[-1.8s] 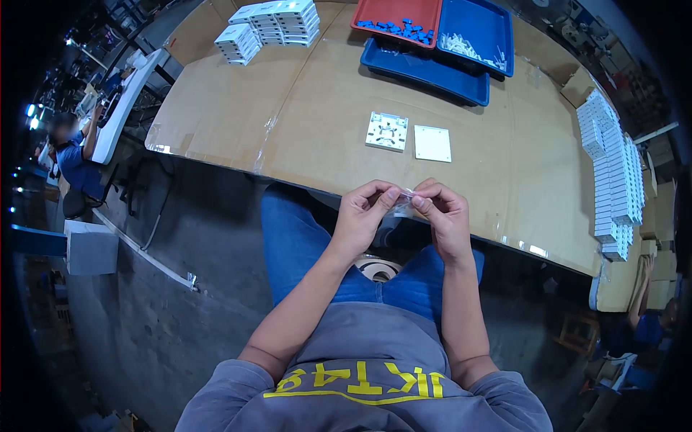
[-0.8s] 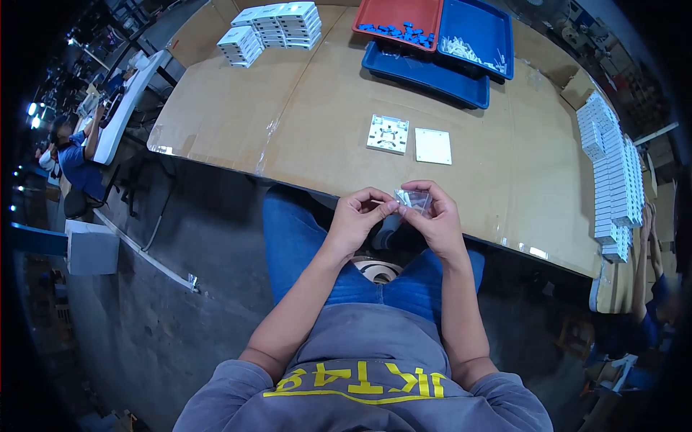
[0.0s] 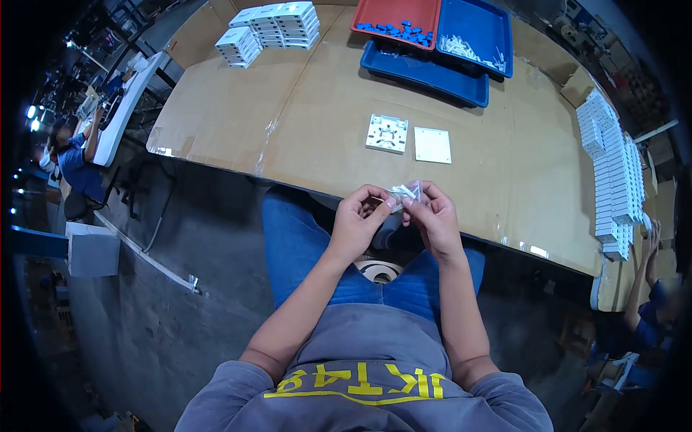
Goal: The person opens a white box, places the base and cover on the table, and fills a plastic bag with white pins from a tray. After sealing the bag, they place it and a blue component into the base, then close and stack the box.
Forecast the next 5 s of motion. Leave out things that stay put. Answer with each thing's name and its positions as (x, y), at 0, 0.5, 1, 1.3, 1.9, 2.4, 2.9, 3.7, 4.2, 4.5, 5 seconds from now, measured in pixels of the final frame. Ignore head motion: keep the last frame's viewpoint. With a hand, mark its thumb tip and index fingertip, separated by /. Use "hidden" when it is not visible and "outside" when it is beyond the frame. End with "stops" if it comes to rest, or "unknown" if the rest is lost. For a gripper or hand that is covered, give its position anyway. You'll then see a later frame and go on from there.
small clear plastic bag of white pins: (405, 194) (395, 196) (394, 196) (394, 196) (394, 200) (391, 198) (391, 197) (394, 210) (392, 163) (388, 135) (386, 138)
left hand: (390, 202)/(389, 199) (385, 199)/(382, 182) (387, 201)/(386, 179) (385, 200)/(384, 181) (392, 205)/(390, 184) (385, 199)/(381, 179) (381, 199)/(380, 181) (386, 210)/(390, 205) (381, 166)/(381, 155) (379, 131)/(378, 124) (377, 131)/(374, 128)
right hand: (406, 200)/(405, 189) (403, 200)/(402, 185) (402, 200)/(405, 179) (406, 200)/(408, 180) (403, 203)/(400, 187) (402, 198)/(397, 194) (404, 199)/(401, 197) (407, 208)/(397, 203) (403, 170)/(401, 159) (400, 135)/(399, 125) (395, 136)/(399, 132)

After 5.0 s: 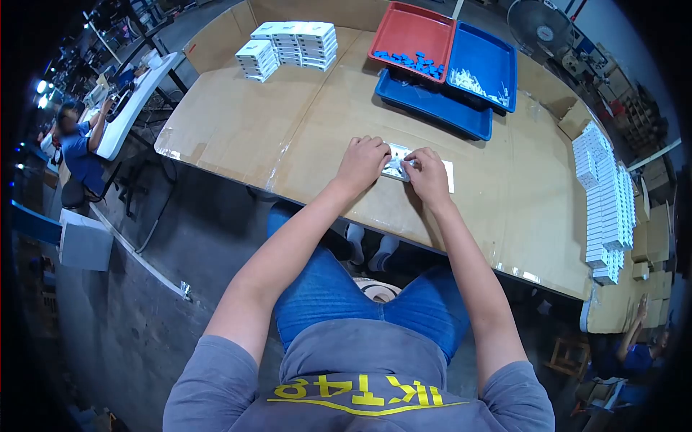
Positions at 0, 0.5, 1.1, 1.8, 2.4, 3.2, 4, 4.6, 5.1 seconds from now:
small blue plastic component: hidden hidden hidden hidden hidden (471, 25) (515, 96) (409, 154) (388, 148)
left hand: (389, 159)/(386, 155) (388, 173)/(389, 165) (389, 182)/(392, 168) (385, 174)/(390, 156) (387, 174)/(384, 137) (388, 174)/(386, 138) (389, 176)/(390, 139) (387, 179)/(386, 138) (384, 178)/(383, 137)
right hand: (404, 164)/(408, 161) (406, 169)/(406, 166) (408, 169)/(409, 168) (413, 164)/(414, 164) (435, 59)/(442, 58) (468, 34)/(473, 31) (512, 107)/(521, 90) (408, 162)/(411, 148) (393, 155)/(393, 144)

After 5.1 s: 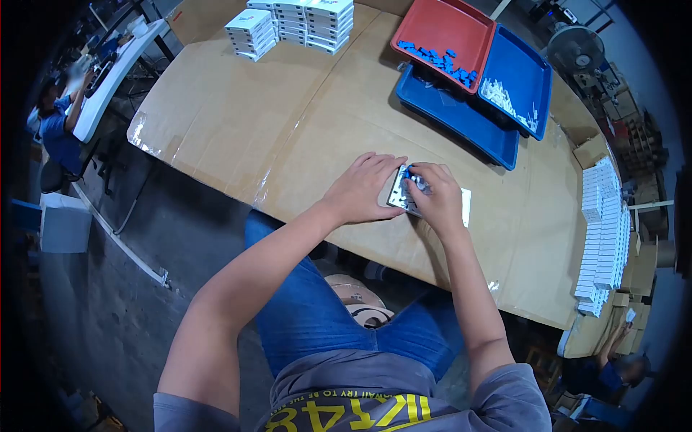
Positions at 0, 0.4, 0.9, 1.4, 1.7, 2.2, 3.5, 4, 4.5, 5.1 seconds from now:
small clear plastic bag of white pins: (404, 192) (404, 192) (405, 187) (406, 182) (406, 181) (370, 203) (393, 266) (403, 280) stops
white plastic box base: (404, 190) (404, 190) (404, 190) (406, 182) (406, 181) (370, 204) (394, 268) (403, 281) stops
white square box cover with logo: (465, 205) (465, 205) (465, 205) (465, 205) (453, 215) (461, 225) (508, 273) (436, 289) (416, 285) (413, 287)
small blue plastic component: (408, 173) (405, 170) (406, 171) (418, 166) (420, 171) (396, 229) (414, 297) (423, 307) (421, 306) (418, 310)
left hand: (398, 210)/(403, 159) (399, 210)/(403, 159) (395, 208)/(404, 159) (398, 206)/(404, 157) (399, 208)/(406, 159) (349, 198)/(387, 193) (382, 260)/(421, 268) (388, 268)/(425, 278) (386, 269)/(421, 273) (392, 269)/(419, 275)
right hand: (412, 182)/(414, 170) (409, 181)/(410, 171) (398, 190)/(406, 174) (459, 231)/(464, 198) (458, 237)/(464, 209) (479, 228)/(474, 228) (537, 267)/(514, 233) (444, 279)/(425, 256) (422, 289)/(409, 269) (419, 289)/(402, 275)

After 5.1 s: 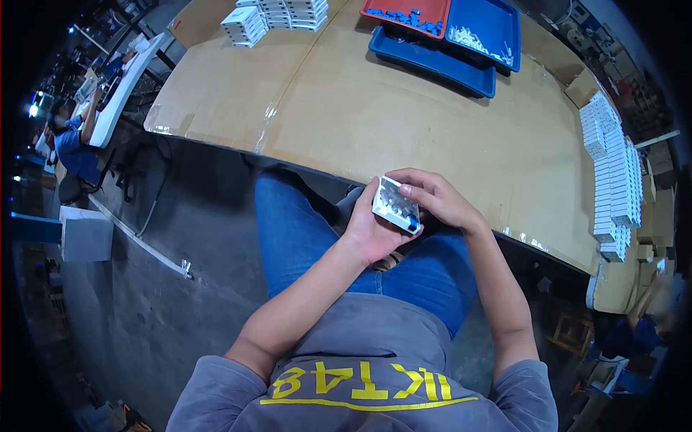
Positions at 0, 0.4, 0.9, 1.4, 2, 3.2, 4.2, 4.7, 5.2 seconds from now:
white square box cover with logo: (395, 181) (392, 182) (392, 182) (400, 195) (395, 210) (396, 207) (392, 180) (387, 189) (387, 189)
right hand: (403, 186)/(387, 180) (395, 183)/(387, 189) (393, 183)/(394, 201) (397, 204)/(389, 175) (389, 241)/(389, 188) (393, 235)/(390, 184) (400, 181)/(385, 177) (396, 193)/(382, 185) (395, 190)/(382, 190)

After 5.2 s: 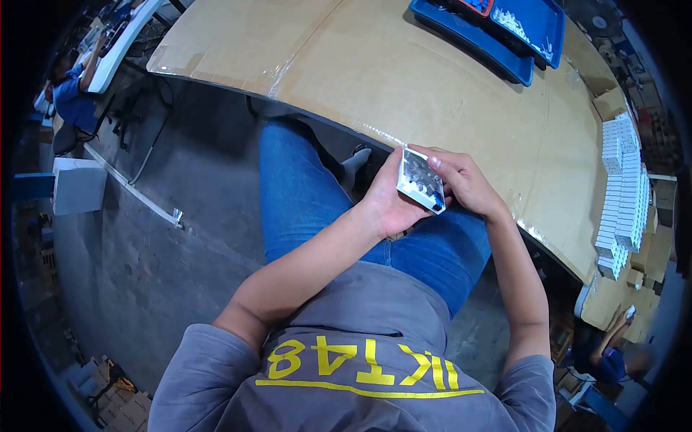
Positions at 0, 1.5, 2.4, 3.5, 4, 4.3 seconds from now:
white plastic box base: (421, 181) (424, 174) (431, 157) (448, 195) stops
white square box cover with logo: (417, 154) (452, 182) (433, 186) (447, 206) (447, 202) (446, 200)
left hand: (404, 147)/(436, 153) (453, 165)/(461, 143) (425, 170)/(432, 154) (439, 210)/(449, 179) stops
right hand: (428, 157)/(411, 155) (472, 164)/(474, 128) (444, 206)/(448, 180) (450, 215)/(461, 186) stops

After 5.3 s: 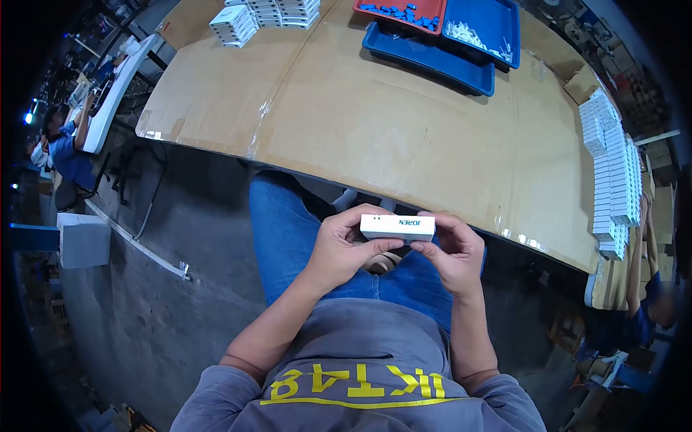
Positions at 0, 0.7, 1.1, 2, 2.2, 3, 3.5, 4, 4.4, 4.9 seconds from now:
white plastic box base: (397, 224) (401, 224) (397, 215) (392, 203) (386, 203) (404, 214) (410, 209) (497, 213) (601, 250) (631, 251)
white square box cover with logo: (397, 235) (399, 232) (398, 225) (393, 215) (387, 220) (411, 191) (416, 212) (494, 209) (600, 251) (630, 251)
left hand: (396, 243)/(395, 219) (397, 240)/(393, 219) (390, 232)/(390, 209) (380, 222)/(378, 200) (378, 221)/(375, 200) (387, 216)/(387, 193) (407, 227)/(397, 208) (414, 273)/(415, 266) (603, 354)/(585, 364) (643, 357)/(634, 346)
right hand: (413, 248)/(421, 218) (407, 237)/(411, 217) (411, 235)/(419, 204) (403, 225)/(414, 201) (395, 226)/(400, 208) (407, 220)/(390, 225) (396, 233)/(437, 189) (495, 224)/(513, 191) (603, 251)/(610, 256) (628, 242)/(632, 252)

